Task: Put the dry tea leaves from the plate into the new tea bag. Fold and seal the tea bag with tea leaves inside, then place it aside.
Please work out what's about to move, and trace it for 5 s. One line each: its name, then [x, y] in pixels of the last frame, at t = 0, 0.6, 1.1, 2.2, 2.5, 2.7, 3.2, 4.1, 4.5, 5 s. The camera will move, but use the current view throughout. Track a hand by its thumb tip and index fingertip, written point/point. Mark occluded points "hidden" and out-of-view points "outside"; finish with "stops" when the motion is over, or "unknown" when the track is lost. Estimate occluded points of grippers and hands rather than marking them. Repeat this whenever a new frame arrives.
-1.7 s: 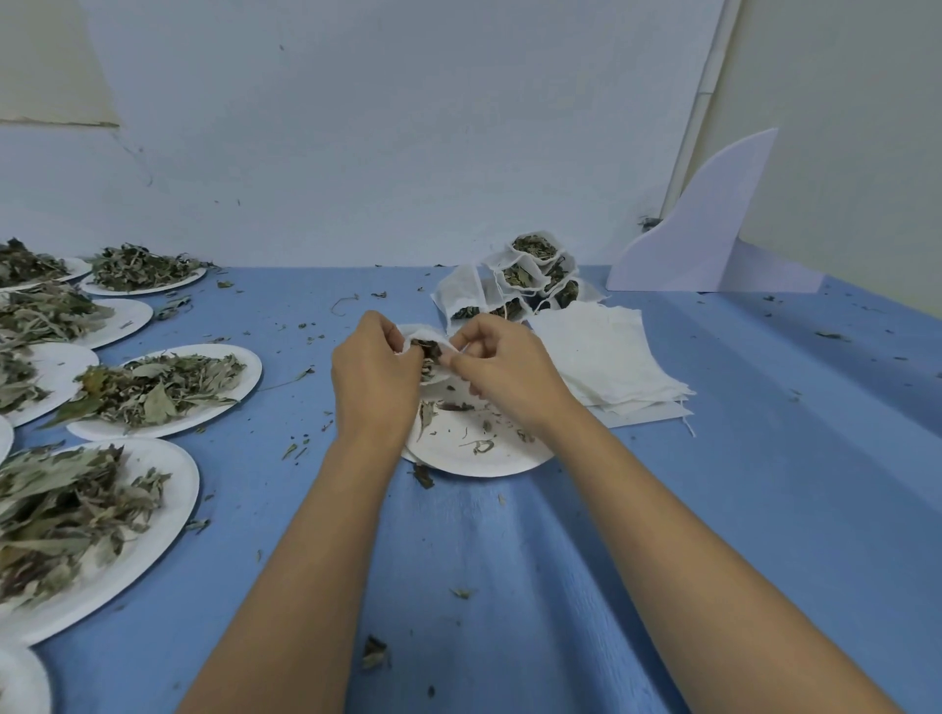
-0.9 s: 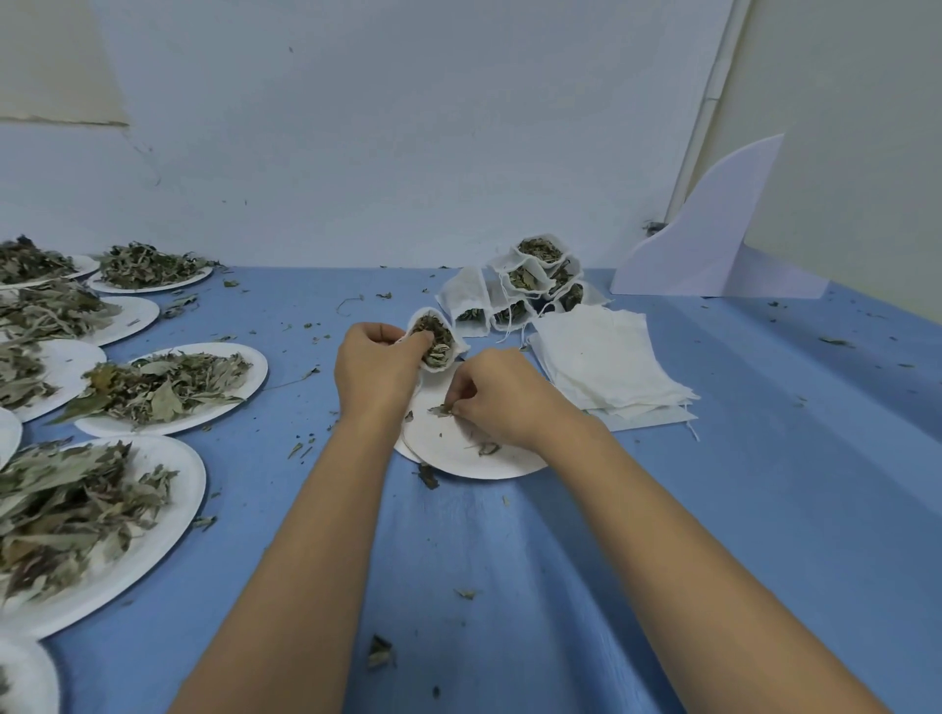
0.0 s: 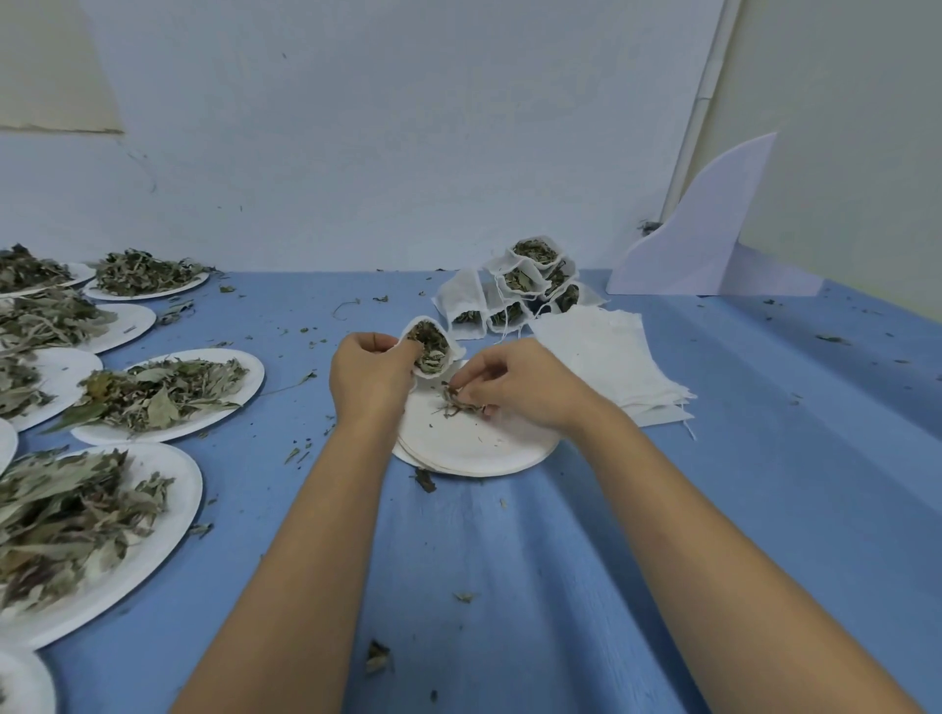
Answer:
white drawstring tea bag: [427, 346] [423, 348] [431, 343] [473, 314] [446, 327] [356, 369] [417, 310] [417, 279] stops
white drawstring tea bag: [603, 353] [603, 353] [603, 353] [603, 353] [603, 353] [603, 353] [603, 353] [603, 353] [603, 353] [641, 354]
left hand: [415, 338]/[397, 340] [408, 342]/[392, 341] [409, 340]/[410, 343] [475, 356]/[481, 351] [423, 331]/[425, 325] [447, 338]/[446, 337] [395, 325]/[397, 323] [392, 331]/[405, 332] [397, 302]/[412, 290] [423, 329]/[450, 313]
right hand: [461, 397]/[452, 391] [435, 411]/[456, 406] [459, 393]/[462, 415] [489, 342]/[489, 346] [479, 311]/[446, 307] [461, 368]/[442, 379] [466, 323]/[469, 281] [468, 328]/[464, 333] [530, 328]/[544, 315] [564, 324]/[558, 340]

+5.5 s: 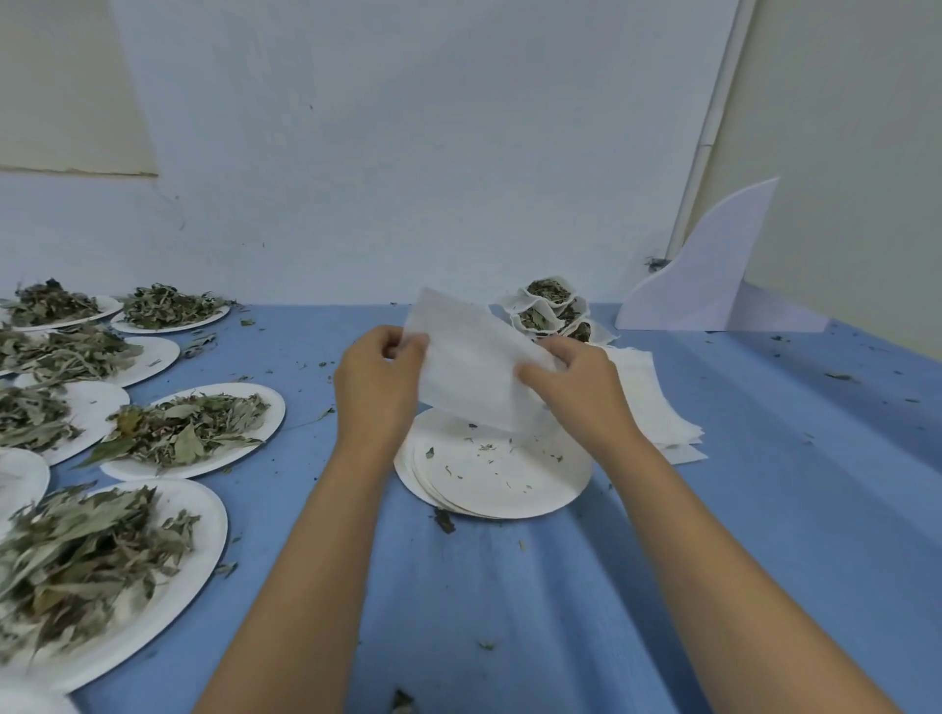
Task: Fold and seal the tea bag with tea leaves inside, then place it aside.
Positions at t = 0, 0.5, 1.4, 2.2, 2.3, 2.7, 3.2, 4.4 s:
white drawstring tea bag: [474, 361] [457, 332] [467, 382] [485, 383] [493, 377] [482, 383] [477, 382] [471, 385]
left hand: [416, 329]/[424, 345] [498, 355]/[481, 348] [432, 346]/[444, 346] [464, 337]/[468, 343] [495, 372]/[479, 364] [465, 386]/[459, 391] [431, 364]/[457, 363] [447, 355]/[453, 361]
right hand: [520, 367]/[518, 370] [508, 353]/[514, 356] [494, 384]/[489, 363] [468, 400]/[504, 376] [469, 390]/[507, 376] [458, 397]/[502, 375] [451, 392]/[488, 378] [456, 393]/[476, 391]

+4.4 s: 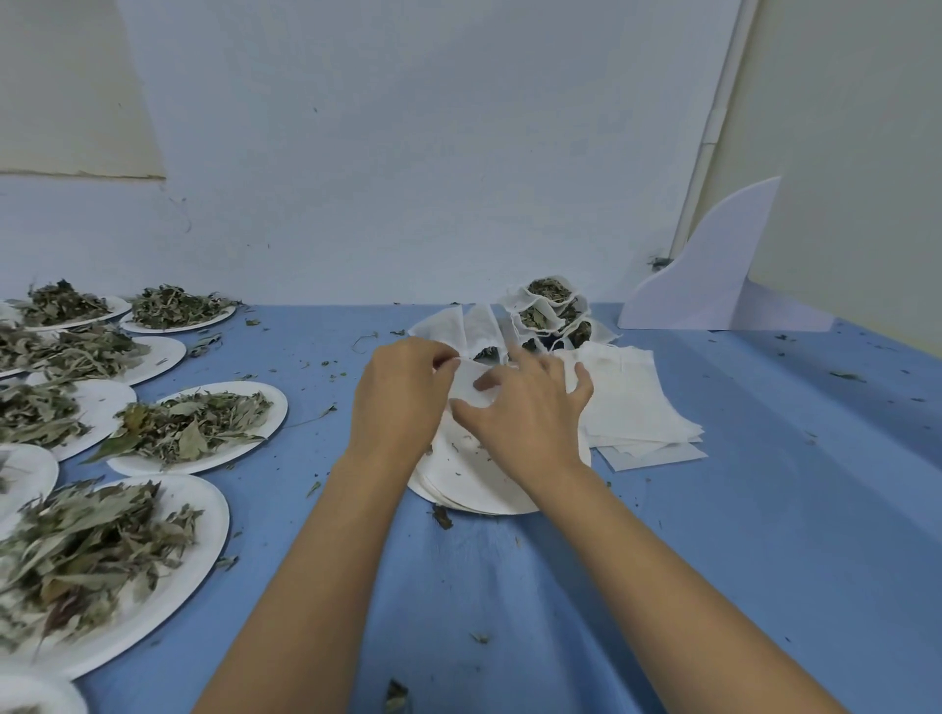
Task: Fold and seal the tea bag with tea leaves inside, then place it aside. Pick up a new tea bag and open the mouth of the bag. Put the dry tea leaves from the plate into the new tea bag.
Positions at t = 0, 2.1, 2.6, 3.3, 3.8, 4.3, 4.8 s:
white drawstring tea bag: [468, 383] [406, 419] [393, 384] [398, 384] [396, 386] [397, 387] [404, 361]
white paper plate: [194, 433] [277, 361] [500, 395] [478, 443] stops
bunch of dry tea leaves: [185, 427] [268, 355] [492, 388] [466, 438] [447, 439] [453, 431] [460, 419]
left hand: [445, 353]/[451, 359] [382, 408]/[386, 427] [356, 380]/[371, 382] [375, 385]/[378, 384] [372, 390]/[377, 390] [370, 386]/[374, 386] [374, 342]/[383, 345]
right hand: [454, 391]/[475, 389] [360, 373]/[356, 369] [567, 396]/[569, 393] [534, 398]/[529, 409] [410, 484]/[424, 380] [455, 431]/[444, 412] [437, 421]/[447, 353]

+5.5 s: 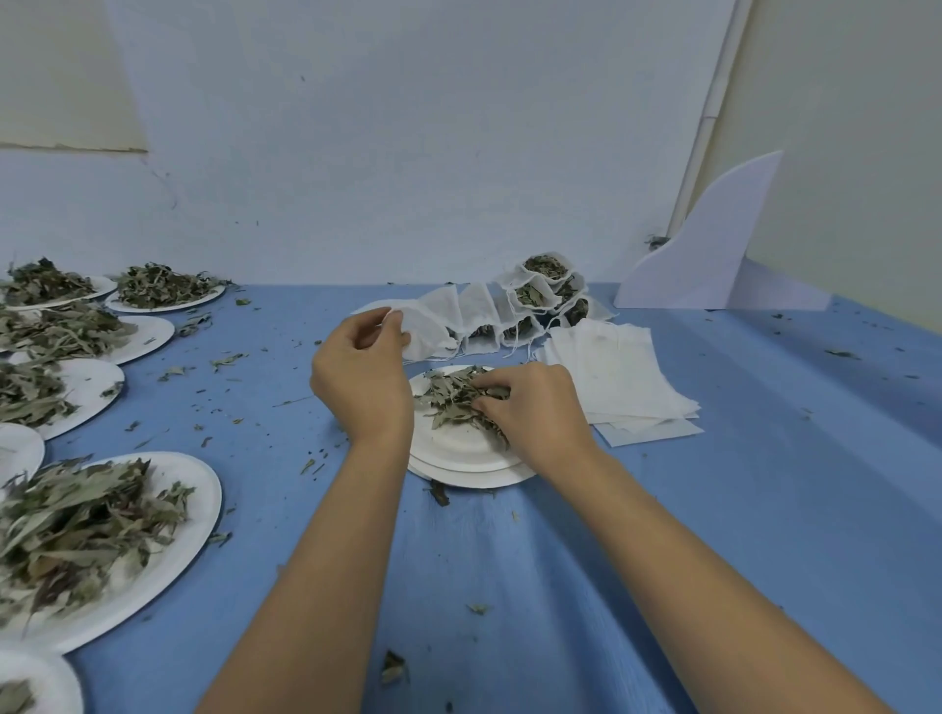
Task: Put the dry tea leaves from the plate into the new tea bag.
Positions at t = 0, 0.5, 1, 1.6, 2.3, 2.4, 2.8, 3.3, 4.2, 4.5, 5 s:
white drawstring tea bag: [411, 328] [396, 326] [421, 356] [394, 333] [411, 342] [410, 341] [429, 328] [443, 319] [462, 326] [459, 323] [458, 332]
bunch of dry tea leaves: [465, 399] [473, 383] [490, 347] [482, 379] [489, 395] [487, 396] [486, 394] [477, 383] [481, 398] [476, 402] [464, 402]
left hand: [389, 312]/[391, 310] [382, 318]/[388, 322] [403, 326]/[408, 342] [445, 328]/[446, 339] [490, 385]/[466, 366] [486, 386]/[462, 368] [480, 367]/[463, 356] [498, 380]/[462, 357] [477, 387]/[457, 371] [459, 392]/[457, 377] [437, 378]/[444, 362]
right hand: [476, 392]/[472, 370] [484, 370]/[482, 353] [505, 340]/[510, 330] [487, 372]/[494, 360] [495, 370]/[481, 363] [484, 358]/[474, 368] [487, 362]/[485, 346] [489, 343]/[472, 358] [499, 356]/[483, 350] [492, 358]/[473, 356] [482, 363]/[477, 367]

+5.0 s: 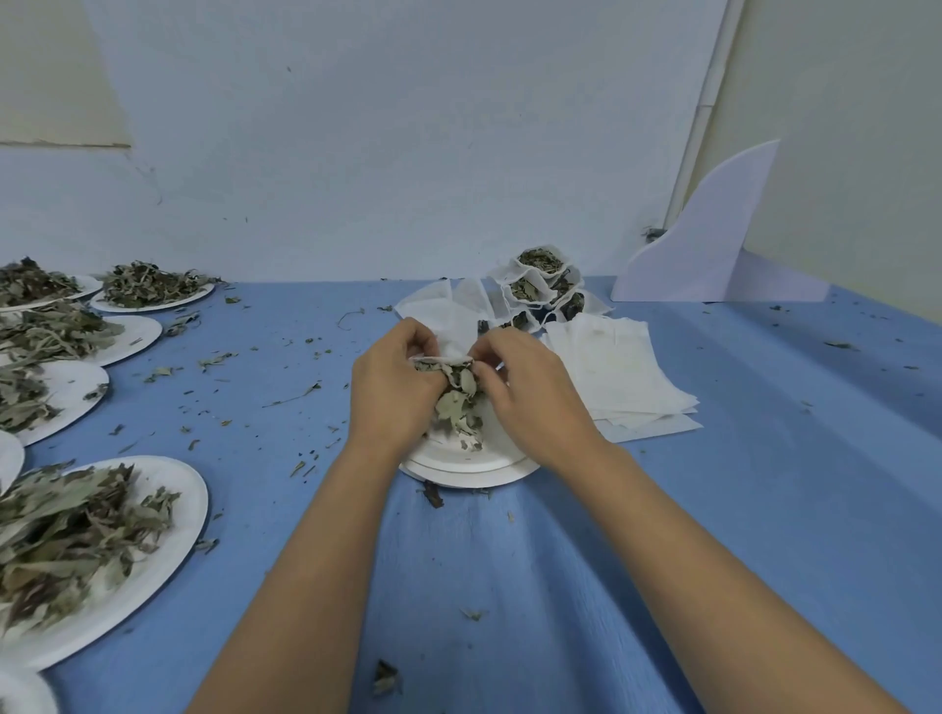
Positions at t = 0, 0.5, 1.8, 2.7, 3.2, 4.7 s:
white drawstring tea bag: [450, 328] [464, 343] [455, 335] [476, 325] [457, 343] [472, 337]
bunch of dry tea leaves: [458, 400] [465, 407] [468, 397] [482, 367] [456, 396] [475, 353]
left hand: [430, 376]/[436, 360] [417, 378]/[432, 357] [464, 366]/[447, 355] [494, 363]/[480, 338] [431, 372]/[432, 355] [459, 343]/[444, 344]
right hand: [476, 360]/[471, 364] [467, 381]/[464, 383] [482, 365]/[473, 358] [503, 349]/[500, 344] [468, 377]/[460, 374] [492, 340]/[504, 325]

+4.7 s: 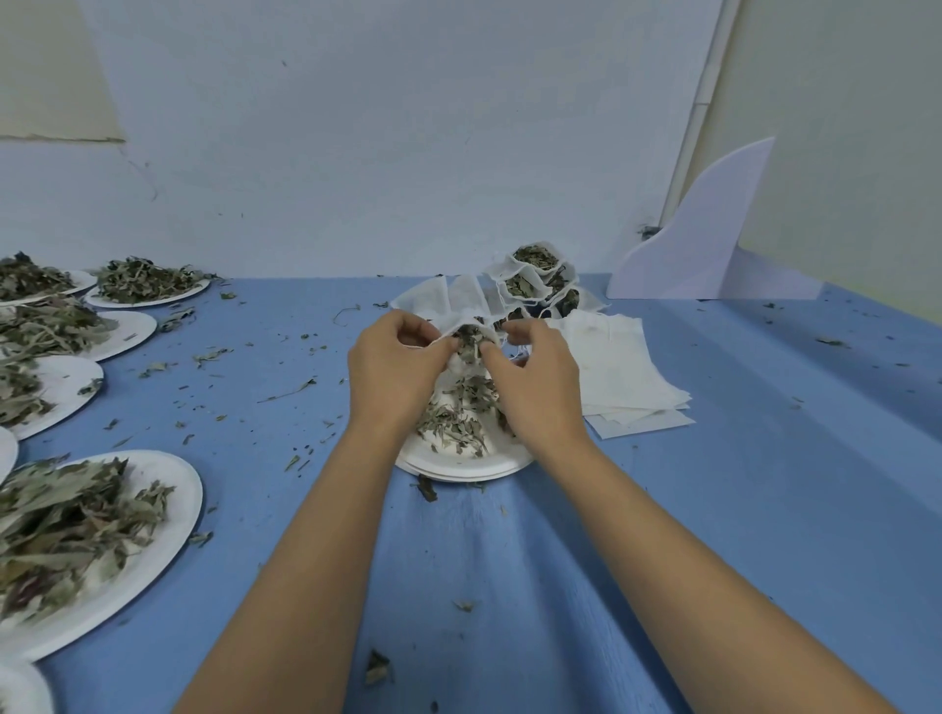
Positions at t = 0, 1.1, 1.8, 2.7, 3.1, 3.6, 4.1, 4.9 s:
white drawstring tea bag: [467, 333] [474, 359] [392, 314] [365, 298] [377, 297] [384, 308] [421, 326] [474, 342]
bunch of dry tea leaves: [469, 349] [476, 362] [393, 309] [363, 292] [374, 293] [383, 304] [415, 326] hidden
small clump of dry tea leaves: [459, 417] [459, 417] [438, 406] [448, 384] [440, 391] [445, 405] [484, 359] [506, 368]
left hand: [453, 338]/[438, 340] [465, 335]/[460, 344] [363, 307]/[368, 313] [334, 291]/[341, 301] [345, 289]/[349, 300] [354, 302]/[360, 310] [394, 319]/[397, 323] [496, 383]/[491, 354]
right hand: [486, 336]/[499, 321] [479, 357]/[495, 350] [424, 419]/[431, 366] [421, 391]/[412, 373] [432, 387]/[437, 384] [480, 404]/[456, 399] [469, 346]/[465, 324] [490, 346]/[496, 330]

